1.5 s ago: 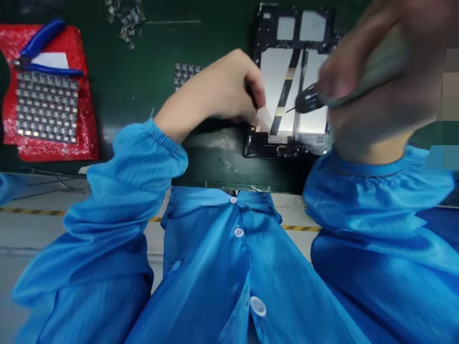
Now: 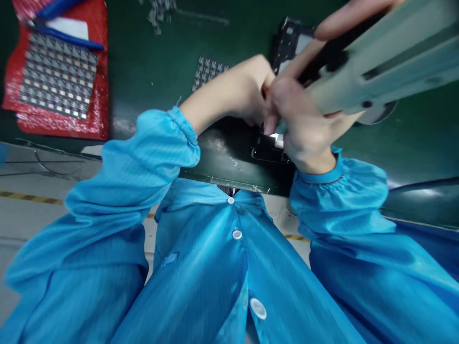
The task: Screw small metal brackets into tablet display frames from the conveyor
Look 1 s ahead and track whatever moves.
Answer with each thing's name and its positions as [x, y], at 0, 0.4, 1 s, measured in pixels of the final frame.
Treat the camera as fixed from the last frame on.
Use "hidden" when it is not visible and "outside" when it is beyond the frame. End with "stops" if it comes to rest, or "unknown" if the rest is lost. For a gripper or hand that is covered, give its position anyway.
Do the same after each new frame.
black tablet display frame: [296, 88] [296, 88] outside

